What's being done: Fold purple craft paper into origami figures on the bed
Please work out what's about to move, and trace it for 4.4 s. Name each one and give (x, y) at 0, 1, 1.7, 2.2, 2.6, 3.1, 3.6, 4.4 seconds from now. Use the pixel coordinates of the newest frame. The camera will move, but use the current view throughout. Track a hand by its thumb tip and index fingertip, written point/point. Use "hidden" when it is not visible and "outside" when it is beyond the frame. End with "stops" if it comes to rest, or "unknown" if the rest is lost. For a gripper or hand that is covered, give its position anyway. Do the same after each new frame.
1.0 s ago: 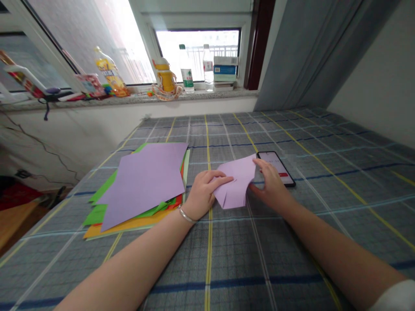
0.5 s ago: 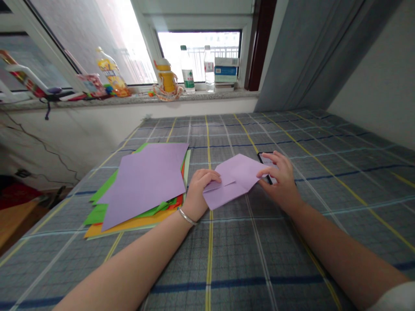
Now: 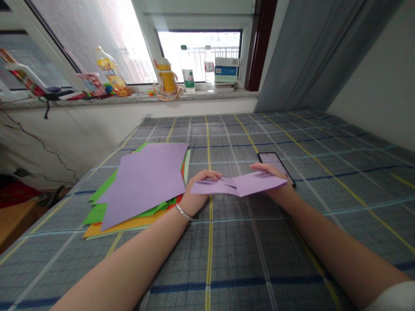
left hand: (219, 184)/(217, 182) (210, 177)/(202, 163) (231, 199)/(235, 182) (235, 181)/(236, 170) (234, 202)/(237, 184) (230, 204)/(236, 188) (229, 202)/(233, 185) (226, 204)/(233, 183)
right hand: (255, 182)/(254, 168) (251, 181)/(253, 167) (252, 182)/(255, 161) (252, 184)/(254, 163) (252, 185)/(251, 168) (264, 189)/(250, 182) (254, 197)/(252, 199) (243, 185)/(248, 190)

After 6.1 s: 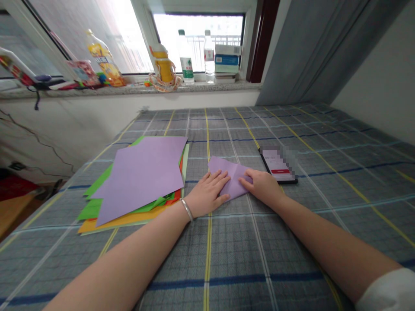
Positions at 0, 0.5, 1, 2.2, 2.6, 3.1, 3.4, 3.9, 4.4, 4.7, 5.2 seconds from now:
left hand: (229, 195)/(231, 178) (229, 197)/(234, 180) (229, 192)/(234, 181) (235, 193)/(237, 178) (235, 196)/(236, 178) (233, 200)/(235, 178) (231, 200)/(236, 179) (230, 201)/(235, 181) (227, 202)/(232, 180) (225, 202)/(231, 181) (222, 205)/(232, 180)
right hand: (240, 179)/(245, 182) (239, 178)/(246, 181) (239, 178)/(246, 181) (240, 184)/(239, 182) (241, 199)/(239, 202) (247, 196)/(247, 198) (251, 193)/(255, 195) (257, 188)/(263, 191) (260, 188)/(267, 190) (263, 186)/(269, 190) (241, 198)/(237, 197)

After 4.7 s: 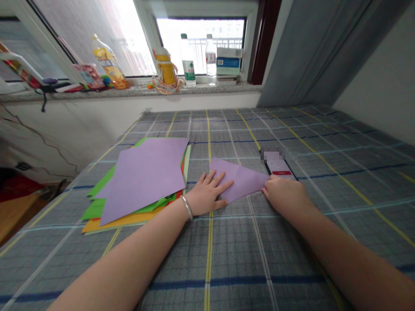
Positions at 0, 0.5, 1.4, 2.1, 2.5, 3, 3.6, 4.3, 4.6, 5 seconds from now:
folded purple origami paper: (235, 179) (234, 179) (235, 177) (234, 176) (233, 174) (231, 170) (232, 166) (243, 176) (248, 177) (249, 178)
left hand: (226, 204)/(232, 182) (222, 206)/(233, 181) (231, 193)/(225, 193) (231, 193)/(229, 194) (219, 182)/(223, 185) (210, 170)/(212, 173) (216, 174)/(216, 178) (238, 196)/(235, 196) (236, 196)/(231, 196) (236, 197)/(228, 199)
right hand: (264, 188)/(270, 192) (241, 199)/(238, 198) (244, 190)/(242, 191) (242, 190)/(241, 192) (249, 186)/(248, 187) (257, 182)/(256, 184) (252, 182)/(255, 169) (236, 191)/(236, 191) (238, 192)/(238, 191) (239, 193)/(238, 193)

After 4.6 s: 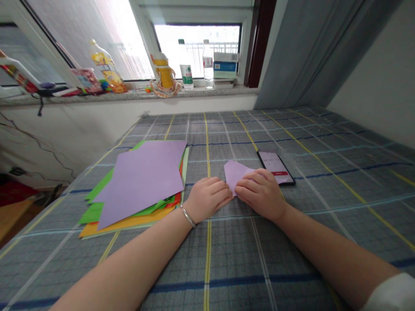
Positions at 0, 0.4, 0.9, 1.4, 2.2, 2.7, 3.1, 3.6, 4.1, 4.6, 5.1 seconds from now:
folded purple origami paper: (245, 178) (246, 178) (236, 185) (238, 178) (235, 194) stops
left hand: (234, 197)/(229, 197) (234, 198)/(226, 200) (228, 187)/(234, 184) (214, 174)/(216, 173) (215, 186)/(220, 179) (219, 192)/(223, 182) (229, 203)/(235, 188) (228, 204)/(233, 185) (233, 216)/(237, 195) (232, 215)/(235, 201) (226, 207)/(228, 207)
right hand: (236, 192)/(236, 192) (237, 193)/(236, 193) (245, 191)/(241, 189) (257, 175)/(255, 173) (253, 183)/(248, 183) (251, 191)/(245, 187) (245, 217)/(237, 197) (244, 215)/(237, 200) (246, 211)/(244, 209) (246, 205)/(248, 208) (247, 210)/(246, 207)

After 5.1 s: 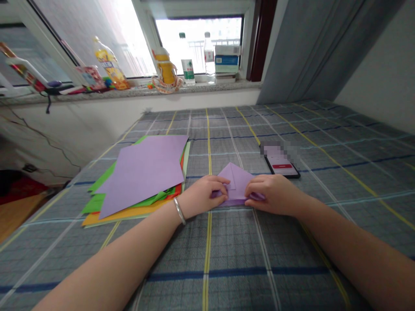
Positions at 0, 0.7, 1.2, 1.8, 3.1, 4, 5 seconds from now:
left hand: (226, 198)/(228, 199) (225, 187)/(220, 187) (223, 184)/(221, 181) (223, 183)/(219, 181) (237, 184)/(235, 172) stops
right hand: (247, 201)/(247, 198) (246, 184)/(247, 185) (242, 179)/(245, 179) (241, 180)/(245, 178) (267, 174)/(258, 171) (248, 188)/(248, 193) unknown

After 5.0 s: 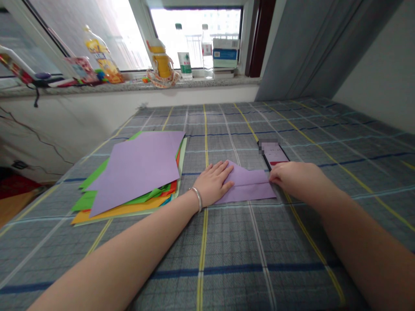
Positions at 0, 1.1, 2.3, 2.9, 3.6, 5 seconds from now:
folded purple origami paper: (233, 183) (231, 183) (232, 184) (234, 182) (236, 176) (224, 168)
left hand: (234, 183)/(233, 167) (208, 185)/(220, 172) (200, 186)/(220, 183) (229, 196)/(239, 186) (233, 198)/(234, 173) (224, 187)/(233, 175)

